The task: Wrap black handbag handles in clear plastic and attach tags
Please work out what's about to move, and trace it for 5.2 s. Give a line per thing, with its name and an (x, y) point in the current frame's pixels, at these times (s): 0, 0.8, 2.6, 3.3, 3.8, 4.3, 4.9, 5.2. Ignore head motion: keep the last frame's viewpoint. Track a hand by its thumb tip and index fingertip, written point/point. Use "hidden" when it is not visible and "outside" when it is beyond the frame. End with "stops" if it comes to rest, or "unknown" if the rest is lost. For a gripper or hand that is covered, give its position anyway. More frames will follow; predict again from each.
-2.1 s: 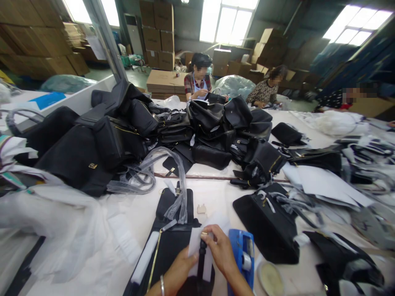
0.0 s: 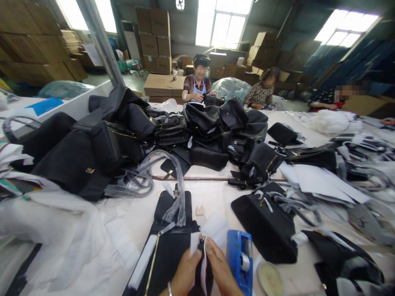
black handbag with gold zipper and wrapped handles: (169, 257) (169, 259) (170, 262) (172, 259) (173, 254) (177, 252) (175, 256) (175, 258)
white foam wrapping sheet: (199, 253) (198, 253) (204, 253) (214, 257) (216, 255) (217, 262) (211, 268) (209, 268)
left hand: (204, 249)/(207, 250) (207, 260)/(209, 249) (210, 254)/(209, 248) (207, 267)/(214, 244) (203, 267)/(216, 244) (214, 260)/(212, 243) (218, 260)/(216, 267) (216, 260)/(214, 267)
right hand: (208, 242)/(200, 235) (202, 241)/(202, 248) (208, 247)/(206, 249) (217, 248)/(218, 255) (225, 251)/(219, 254) (222, 254)/(220, 252) (258, 295)/outside outside

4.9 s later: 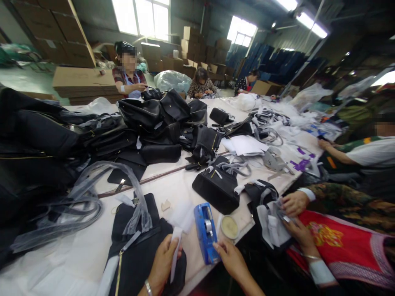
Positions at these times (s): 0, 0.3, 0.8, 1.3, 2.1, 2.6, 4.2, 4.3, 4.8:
strip of clear tape: hidden hidden (220, 256) (220, 254) (220, 256) (200, 256) hidden hidden hidden
left hand: (180, 237)/(182, 243) (178, 237)/(180, 244) (178, 237)/(179, 244) (179, 236)/(180, 243) (176, 235)/(179, 242) (178, 234)/(180, 243) (173, 231)/(176, 238) (176, 234)/(179, 236) (168, 243)/(177, 252)
right hand: (217, 243)/(219, 247) (219, 250)/(221, 258) (221, 264)/(223, 274) (221, 263)/(224, 272) (220, 262)/(223, 270) (201, 255)/(199, 261) (176, 227)/(173, 224) (174, 229)/(172, 229) (175, 226)/(174, 224)

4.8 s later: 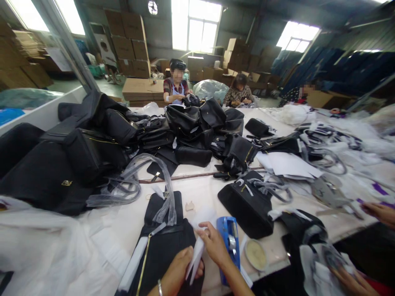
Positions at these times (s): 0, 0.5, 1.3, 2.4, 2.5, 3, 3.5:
white foam wrapping sheet: (197, 253) (194, 252) (191, 245) (194, 249) (192, 250) (194, 251) (196, 253)
strip of clear tape: hidden hidden hidden (242, 279) (242, 281) (241, 284) (220, 287)
left hand: (193, 244)/(199, 256) (194, 252)/(201, 256) (194, 248)/(194, 255) (197, 250)/(197, 254) (197, 250)/(197, 254) (199, 253)/(198, 256) (200, 252)/(199, 261)
right hand: (201, 230)/(199, 228) (219, 261)/(216, 254) (232, 242)/(225, 235) (246, 285)/outside (246, 292)/outside (243, 294)/outside (223, 292)/outside

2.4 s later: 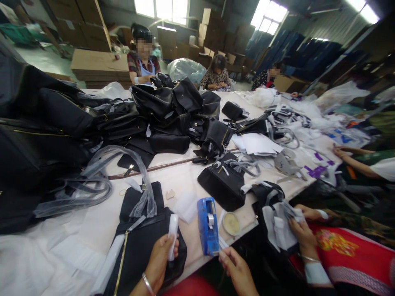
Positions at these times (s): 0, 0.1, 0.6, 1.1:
strip of clear tape: (218, 248) (218, 250) (218, 251) (199, 262)
right hand: (221, 253)/(222, 262) (222, 258)/(223, 269) (220, 259)/(221, 266) (200, 265)/(198, 269)

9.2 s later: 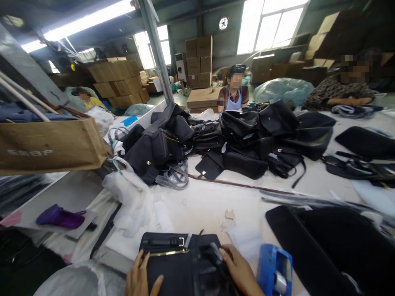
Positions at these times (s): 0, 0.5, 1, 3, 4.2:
black handbag with gold zipper and buckled straps: (182, 267) (174, 261) (164, 262) (197, 228) (201, 213)
left hand: (155, 267)/(147, 254) (145, 243)/(146, 238) (135, 229)/(145, 227) (186, 224)/(190, 225) (204, 209)/(203, 217)
right hand: (223, 251)/(221, 251) (216, 250)/(218, 247) (206, 249)/(203, 250) unknown

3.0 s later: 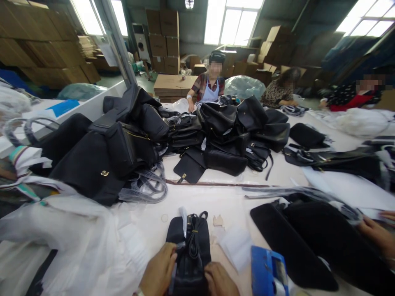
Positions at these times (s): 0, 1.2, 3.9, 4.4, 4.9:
black handbag with gold zipper and buckled straps: (188, 259) (190, 234) (183, 249) (186, 268) hidden
left hand: (173, 259)/(178, 256) (193, 228)/(193, 238) (171, 259)/(172, 259) outside/(165, 287) (132, 292)/(137, 284)

